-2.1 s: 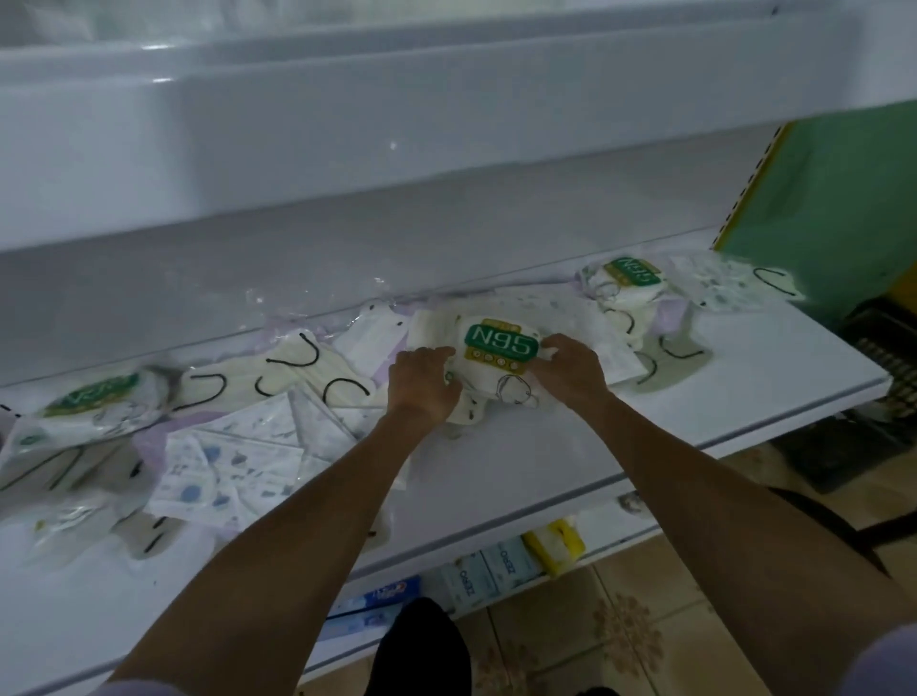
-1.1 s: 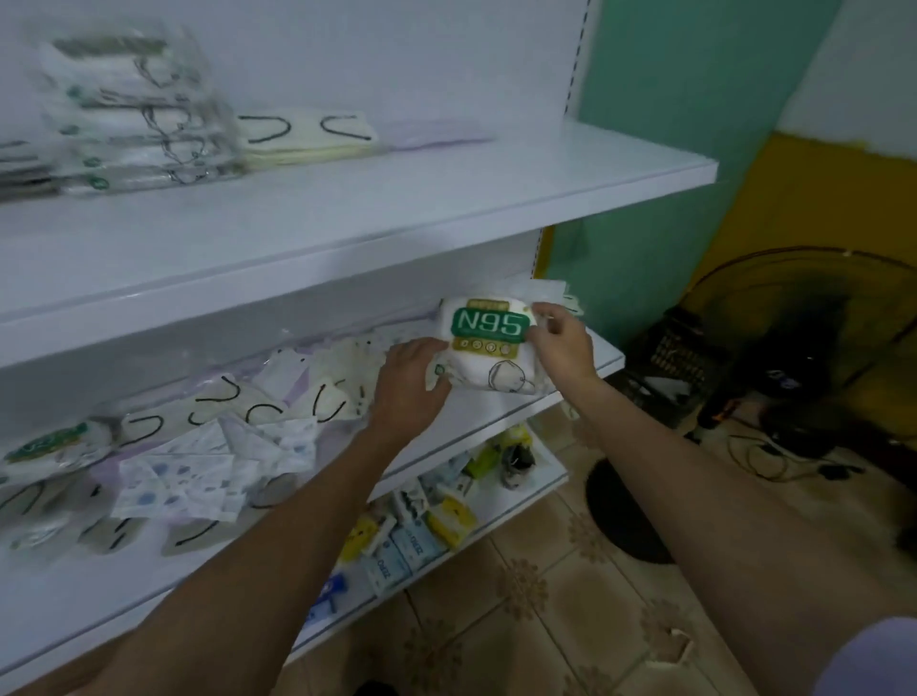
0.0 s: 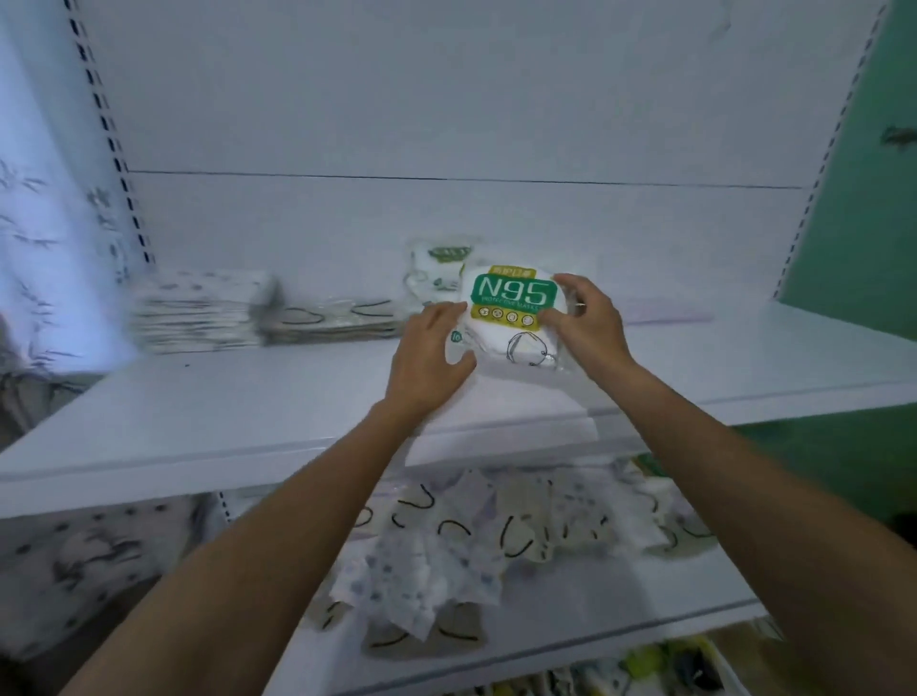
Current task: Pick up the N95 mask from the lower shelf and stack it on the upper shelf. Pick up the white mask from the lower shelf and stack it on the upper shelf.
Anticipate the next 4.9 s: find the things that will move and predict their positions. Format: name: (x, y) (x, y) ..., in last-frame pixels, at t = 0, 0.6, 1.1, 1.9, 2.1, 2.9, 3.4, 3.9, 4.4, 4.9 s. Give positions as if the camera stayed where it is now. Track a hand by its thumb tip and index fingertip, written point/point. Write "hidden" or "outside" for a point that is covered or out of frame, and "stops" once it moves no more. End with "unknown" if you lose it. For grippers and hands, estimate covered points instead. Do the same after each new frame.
N95 mask pack with green label: (513, 313) (464, 221) (451, 243) stops
left hand: (471, 352)/(460, 304) (435, 252)/(425, 218) (428, 275)/(414, 241) (303, 387)/(283, 349) (178, 563)/(144, 534) (244, 687)/(228, 656) (333, 628)/(327, 611) (332, 593)/(335, 582) (350, 582)/(329, 566) (353, 589)/(328, 573)
right hand: (545, 309)/(553, 273) (491, 214)/(489, 188) (483, 233)/(468, 234) (424, 296)/(437, 269) (343, 389)/(353, 353) (374, 560)/(380, 536) (455, 569)/(455, 545) (434, 604)/(452, 583) (432, 567)/(437, 563) (418, 565)/(419, 552)

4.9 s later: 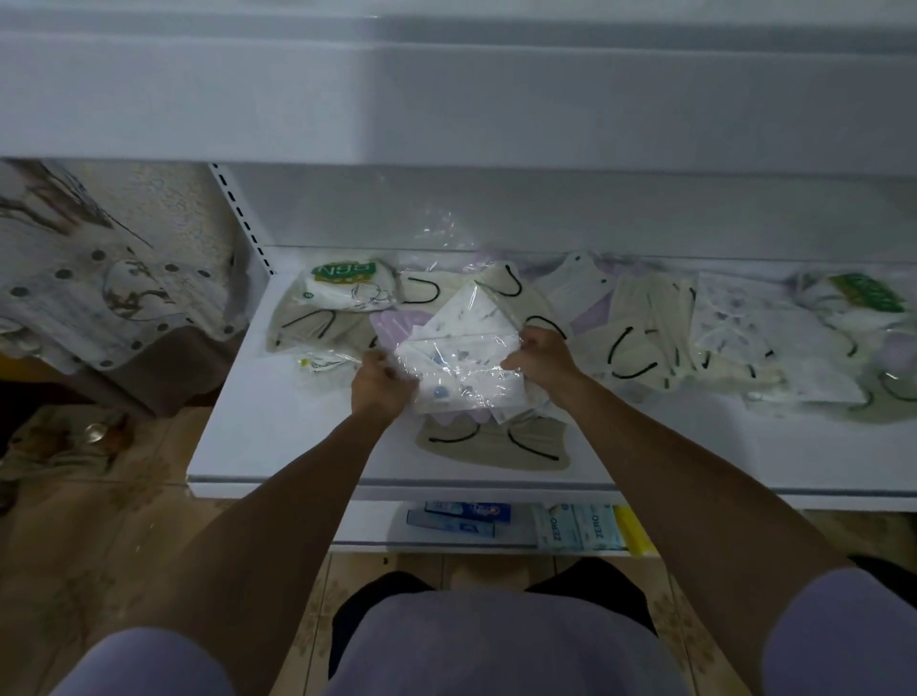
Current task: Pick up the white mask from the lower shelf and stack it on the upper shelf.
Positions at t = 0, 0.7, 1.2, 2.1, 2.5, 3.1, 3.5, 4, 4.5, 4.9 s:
white masks with blue pattern: (458, 367) (457, 346) (477, 341) (716, 392) outside hidden outside outside outside outside
left hand: (417, 379)/(388, 354) (409, 355)/(396, 343) (450, 341)/(422, 315) (598, 396)/(613, 349) outside unknown
right hand: (501, 369)/(505, 353) (509, 356)/(513, 320) (516, 346)/(534, 302) (837, 439)/outside unknown

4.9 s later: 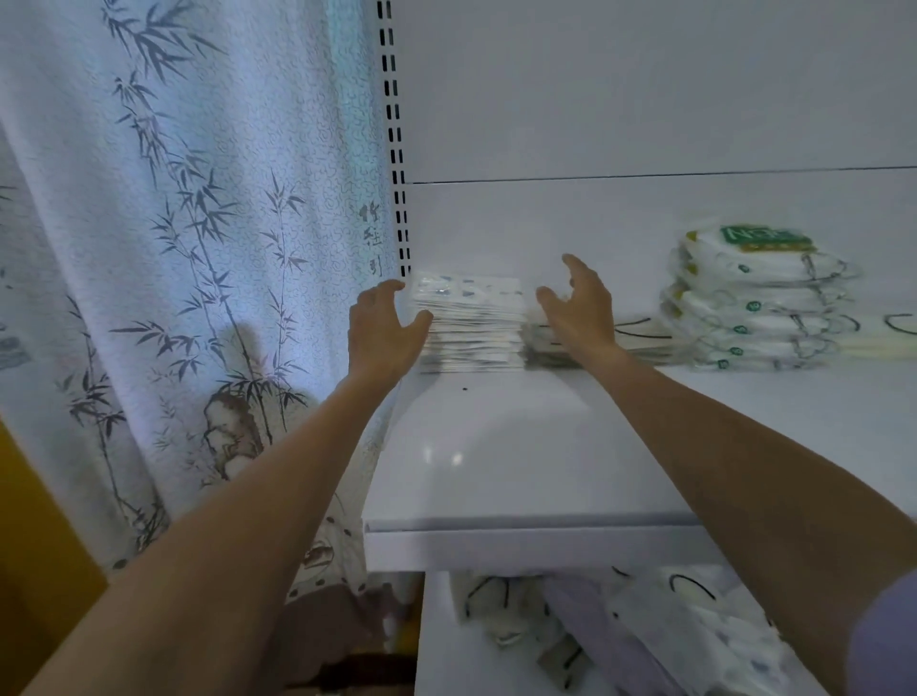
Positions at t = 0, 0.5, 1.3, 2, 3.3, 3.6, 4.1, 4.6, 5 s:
white masks with blue pattern: (695, 631) (695, 631) (695, 631) (700, 648) outside (644, 668) outside outside outside
left hand: (424, 308)/(402, 280) (726, 476)/(707, 445) outside (712, 693)/(675, 645) (590, 690)/(576, 688) (595, 675)/(588, 681) outside/(608, 692) outside outside
right hand: (541, 285)/(563, 254) (861, 406)/(874, 364) (893, 694)/(893, 668) (763, 681)/outside (673, 684)/(669, 665) (681, 658)/(677, 640) outside outside outside

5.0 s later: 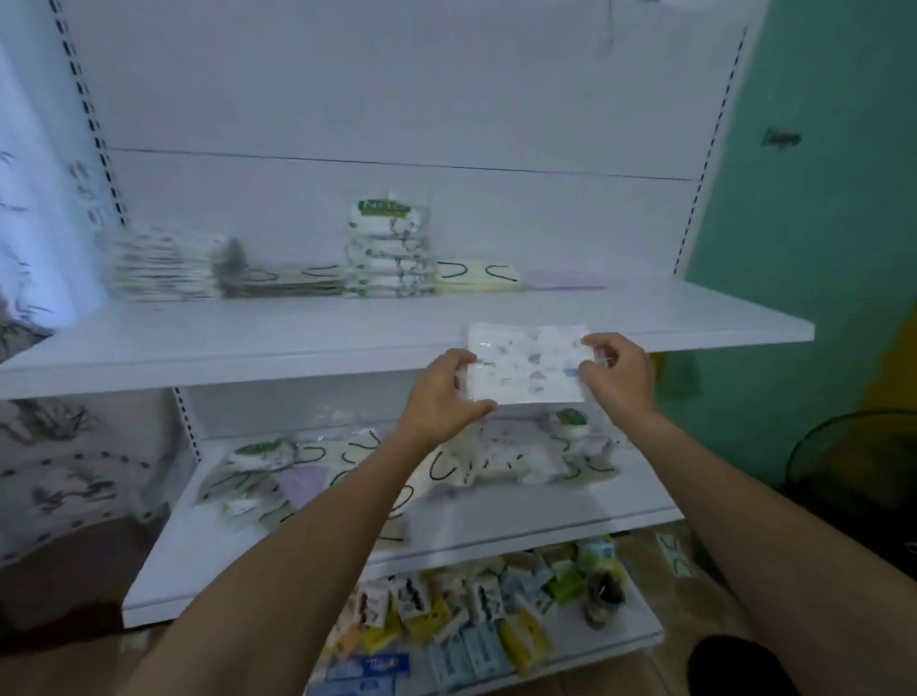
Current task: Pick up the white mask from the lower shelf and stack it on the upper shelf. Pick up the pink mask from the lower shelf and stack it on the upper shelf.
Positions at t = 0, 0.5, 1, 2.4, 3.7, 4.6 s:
white masks with blue pattern: (529, 363) (234, 226) (144, 209) (153, 240) stops
pink masks in clear wrap: (301, 485) (301, 485) (301, 485) (301, 485) (301, 485) (320, 490)
left hand: (498, 400)/(476, 357) (191, 250)/(166, 222) (96, 212)/(91, 212) (230, 403)/(234, 392) (271, 517)/(276, 503) (342, 508)/(338, 502)
right hand: (585, 365)/(583, 341) (297, 237)/(294, 202) (204, 205)/(192, 220) (350, 343)/(353, 325) (347, 500)/(364, 495) (357, 507)/(356, 505)

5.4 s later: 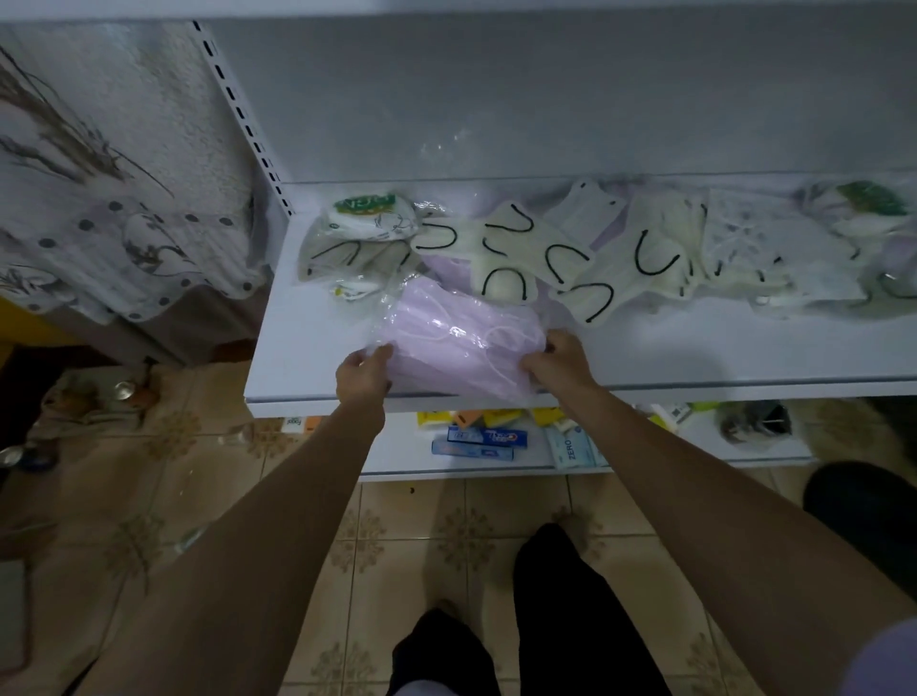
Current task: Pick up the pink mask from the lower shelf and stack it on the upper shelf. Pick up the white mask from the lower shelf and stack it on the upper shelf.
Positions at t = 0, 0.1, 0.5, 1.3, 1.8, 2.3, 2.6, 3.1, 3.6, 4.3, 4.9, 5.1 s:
pink masks in clear wrap: (458, 339) (459, 337) (459, 331) (465, 342) (898, 292) hidden hidden outside outside outside outside outside
left hand: (392, 342)/(389, 357) (388, 349)/(381, 354) (404, 351)/(374, 320) (379, 360)/(391, 319) (798, 382)/(776, 266) unknown
right hand: (521, 367)/(524, 356) (521, 368)/(516, 355) (513, 336)/(542, 297) (531, 332)/(547, 284) outside unknown

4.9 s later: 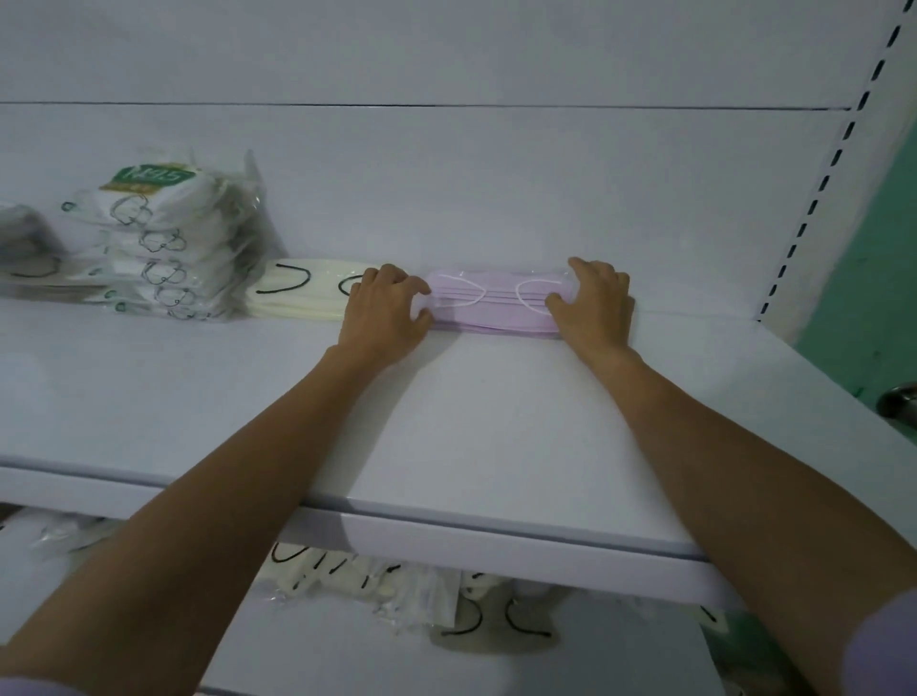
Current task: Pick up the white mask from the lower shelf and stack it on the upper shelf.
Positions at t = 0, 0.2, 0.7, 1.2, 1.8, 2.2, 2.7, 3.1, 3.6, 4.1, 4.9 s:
left hand: (424, 304)/(422, 282) (396, 306)/(396, 281) (272, 466)/(288, 421) outside outside outside (74, 677)/(88, 641) (139, 655)/(158, 616) (113, 616)/(132, 586) (118, 579)/(134, 554) (152, 553)/(161, 514)
right hand: (557, 290)/(573, 257) (540, 273)/(553, 233) (416, 379)/(430, 319) (292, 695)/(306, 624) (232, 661)/(254, 607) (216, 667)/(230, 630) (223, 617)/(238, 585) (219, 629)/(229, 604) (209, 572)/(207, 574) (225, 515)/(248, 471) (223, 526)/(238, 499)

